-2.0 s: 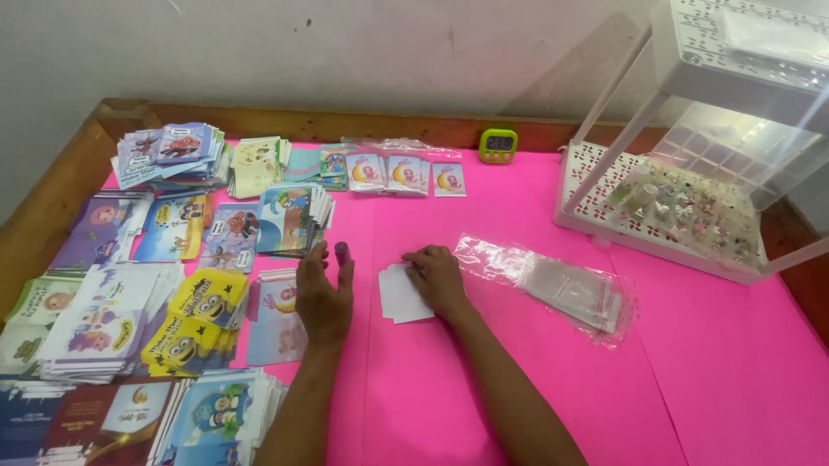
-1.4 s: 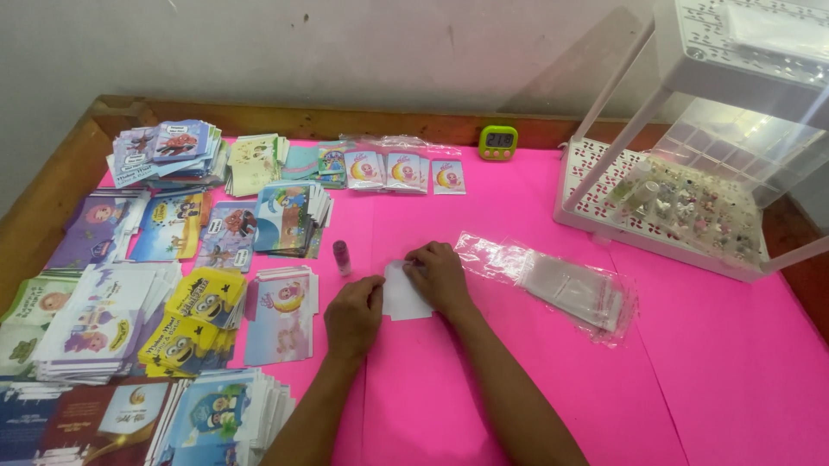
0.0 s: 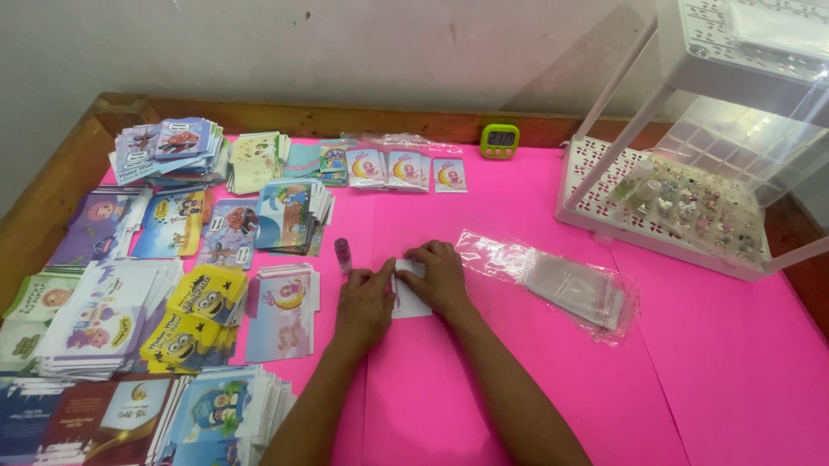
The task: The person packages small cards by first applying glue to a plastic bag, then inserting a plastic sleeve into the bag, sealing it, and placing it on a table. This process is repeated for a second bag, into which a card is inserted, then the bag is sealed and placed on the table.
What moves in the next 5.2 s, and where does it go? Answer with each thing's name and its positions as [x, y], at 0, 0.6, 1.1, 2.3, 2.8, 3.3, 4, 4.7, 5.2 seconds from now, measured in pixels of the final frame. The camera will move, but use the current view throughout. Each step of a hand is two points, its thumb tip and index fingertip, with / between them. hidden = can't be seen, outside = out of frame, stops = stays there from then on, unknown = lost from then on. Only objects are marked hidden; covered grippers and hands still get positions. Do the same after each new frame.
left hand: [389, 296]/[392, 262] [395, 326]/[403, 281] [395, 312]/[396, 305] [394, 310]/[425, 304] [421, 329]/[419, 299] [422, 330]/[424, 299] [422, 333]/[422, 300] [406, 309]/[410, 305] [391, 290]/[391, 268]
right hand: [399, 274]/[406, 259] [401, 272]/[407, 259] [399, 274]/[406, 259] [409, 271]/[408, 258] [406, 270]/[407, 256] [454, 269]/[454, 257] [446, 294]/[444, 272] [422, 311]/[442, 262] [422, 309]/[417, 302]

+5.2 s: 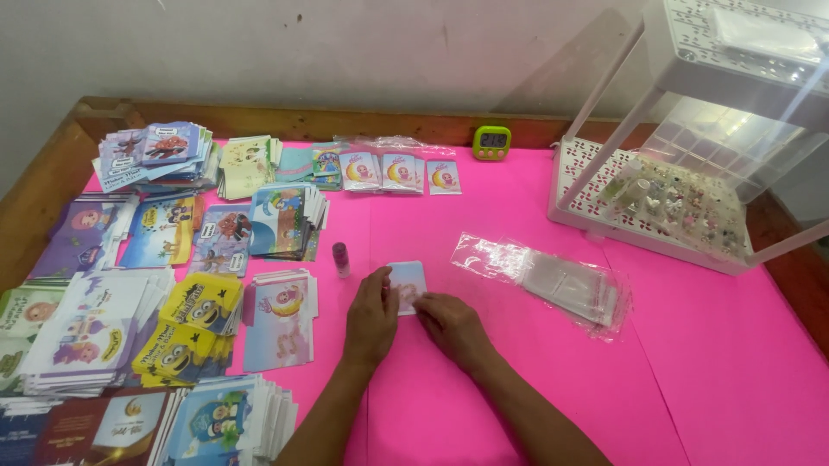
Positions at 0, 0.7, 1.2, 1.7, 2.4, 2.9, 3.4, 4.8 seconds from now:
clear plastic sleeve: [497, 259] [497, 259] [497, 259] [497, 259] [497, 259] [497, 259] [498, 258] [423, 285]
left hand: [389, 294]/[389, 271] [414, 303]/[440, 283] [404, 299]/[426, 274] [411, 295]/[422, 269] [404, 296]/[406, 286] [425, 298]/[408, 299] [408, 295]/[401, 266] [394, 282]/[410, 282]
right hand: [420, 312]/[415, 304] [420, 323]/[421, 321] [417, 325]/[418, 322] [419, 322]/[416, 315] [420, 320]/[412, 310] [431, 311]/[433, 270] [456, 289]/[468, 256] [434, 302]/[427, 307]

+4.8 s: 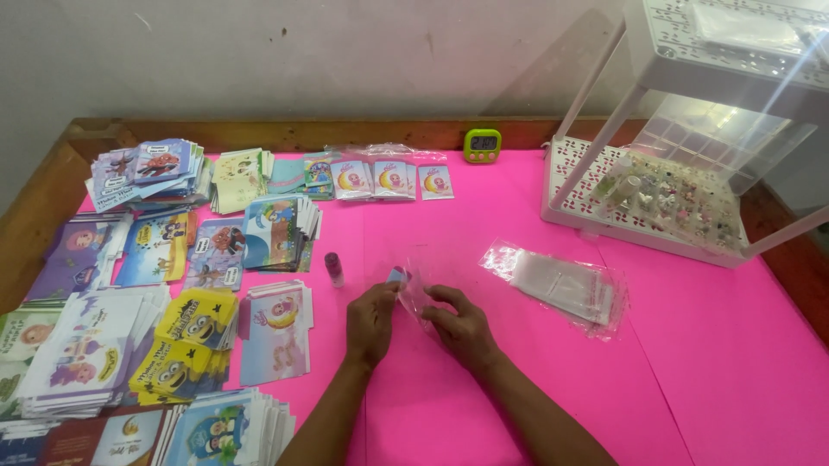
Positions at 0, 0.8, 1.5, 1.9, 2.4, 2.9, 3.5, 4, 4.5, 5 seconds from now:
moon-print card envelope: [398, 281] [417, 309] [413, 281] [418, 302] [416, 285] [392, 280] [397, 287] [397, 292] [404, 293] [406, 288]
clear plastic sleeve: [417, 291] [430, 309] [434, 330] [437, 334] [435, 337] [420, 341] [427, 352] [427, 349] [433, 337] [428, 324]
left hand: [388, 289]/[405, 288] [416, 308]/[422, 301] [416, 299]/[415, 270] [419, 302]/[423, 300] [418, 297]/[417, 274] [392, 293]/[368, 251] [390, 287]/[363, 259] [391, 288]/[374, 259] [392, 294]/[389, 259] [393, 287]/[396, 251]
right hand: [430, 307]/[423, 313] [446, 294]/[442, 276] [429, 303]/[429, 286] [431, 299]/[427, 291] [431, 301]/[429, 287] [426, 313]/[425, 307] [422, 324]/[423, 314] [423, 317]/[425, 308] [427, 306]/[426, 298] [424, 291]/[426, 284]

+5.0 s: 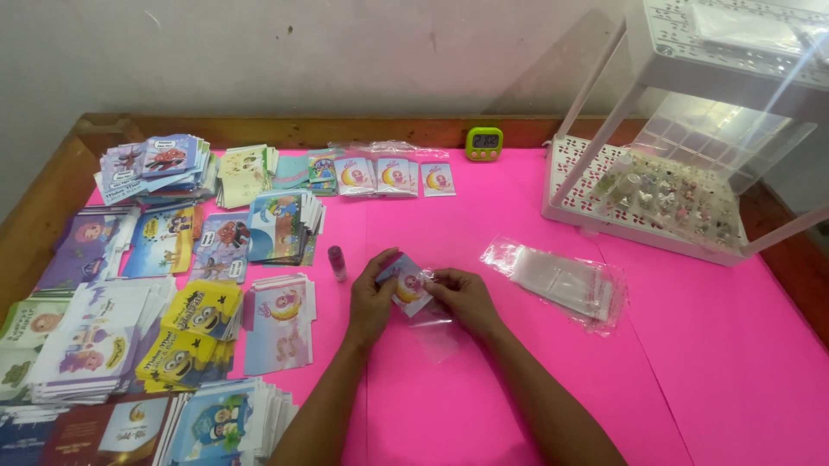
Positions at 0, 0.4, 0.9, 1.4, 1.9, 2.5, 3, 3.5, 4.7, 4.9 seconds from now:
moon-print card envelope: [407, 285] [414, 250] [415, 250] [416, 258] [421, 270] [424, 279] [424, 290] [414, 300] [419, 248] [422, 225]
clear plastic sleeve: [429, 320] [426, 282] [424, 279] [421, 283] [424, 283] [424, 282] [424, 286] [414, 294] [419, 244] [423, 221]
left hand: [394, 283]/[398, 248] [400, 251]/[391, 228] [393, 247]/[395, 225] [406, 254]/[399, 233] [402, 248]/[404, 244] [413, 257]/[412, 250] [412, 253]/[413, 255] [406, 248]/[408, 254] [396, 246]/[367, 220] [397, 254]/[374, 221]
right hand: [425, 288]/[427, 281] [426, 248]/[430, 246] [430, 257]/[437, 232] [426, 268]/[433, 233] [422, 272]/[426, 226] [425, 269]/[432, 244] [422, 270]/[427, 255] [420, 276]/[419, 265] [430, 262]/[427, 247] [431, 253]/[432, 229]

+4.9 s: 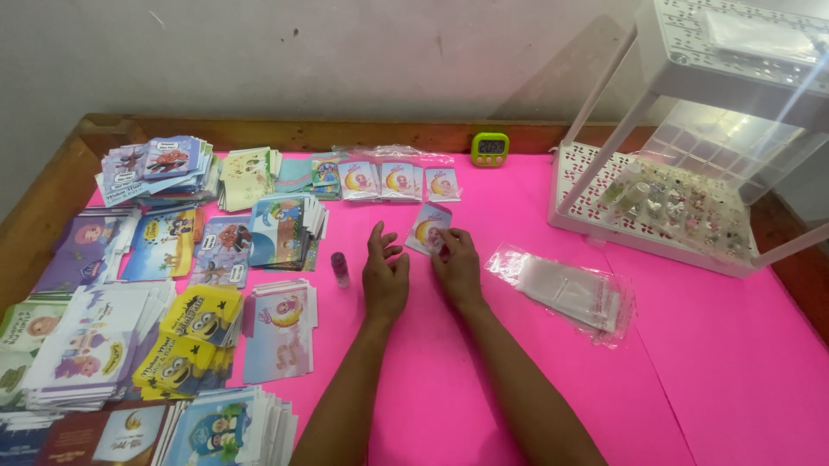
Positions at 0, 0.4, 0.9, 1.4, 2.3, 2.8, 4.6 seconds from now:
moon-print card envelope: [429, 229] [440, 192] [438, 181] stops
clear plastic sleeve: [430, 225] [441, 188] [437, 177] [444, 175] stops
moon-print card envelope: [278, 334] [278, 334] [278, 334] [278, 334] [278, 334] [278, 334] [324, 285]
left hand: [402, 258]/[379, 224] [404, 261]/[389, 228] [403, 261]/[394, 229] [403, 262]/[396, 230] [395, 258]/[399, 252] [401, 272]/[406, 268] [353, 288]/[356, 298]
right hand: [437, 256]/[438, 232] [456, 221]/[456, 200] [463, 204]/[451, 187] [461, 208]/[463, 172] [430, 273]/[439, 245] [446, 267]/[445, 258] [357, 287]/[350, 279]

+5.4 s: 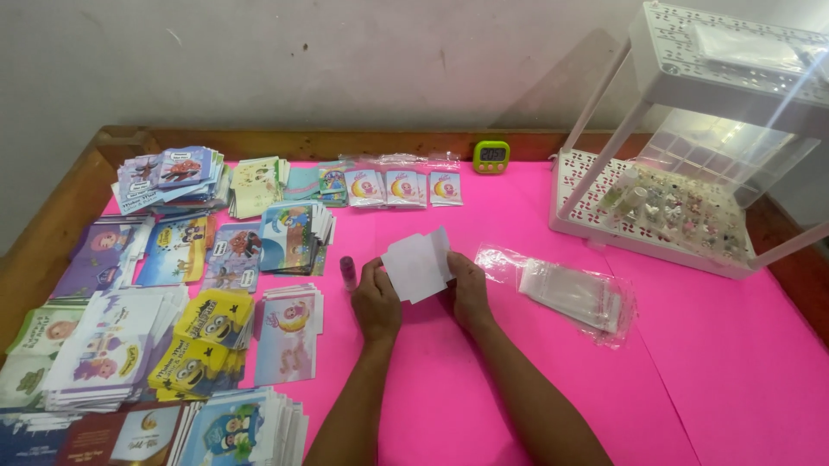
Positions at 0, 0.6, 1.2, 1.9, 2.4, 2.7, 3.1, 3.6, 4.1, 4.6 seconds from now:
purple-capped glue stick: [348, 273] [348, 273] [348, 273] [352, 264] [375, 265] [383, 268] [375, 261] [381, 257] [388, 257] [389, 258]
left hand: [378, 273]/[386, 262] [397, 280]/[395, 273] [400, 269]/[391, 260] [368, 272]/[337, 249] [377, 279]/[383, 246] [390, 271]/[382, 248] [385, 260]/[378, 254] [387, 263]/[378, 248] [392, 265]/[385, 247] [392, 265]/[387, 246]
right hand: [448, 252]/[434, 254] [432, 284]/[465, 238] [432, 282]/[445, 241] [405, 289]/[411, 268] [407, 289]/[409, 287] [413, 289]/[408, 280] [410, 289]/[408, 278] [413, 285]/[409, 280] [423, 285]/[414, 278] [455, 272]/[446, 242]

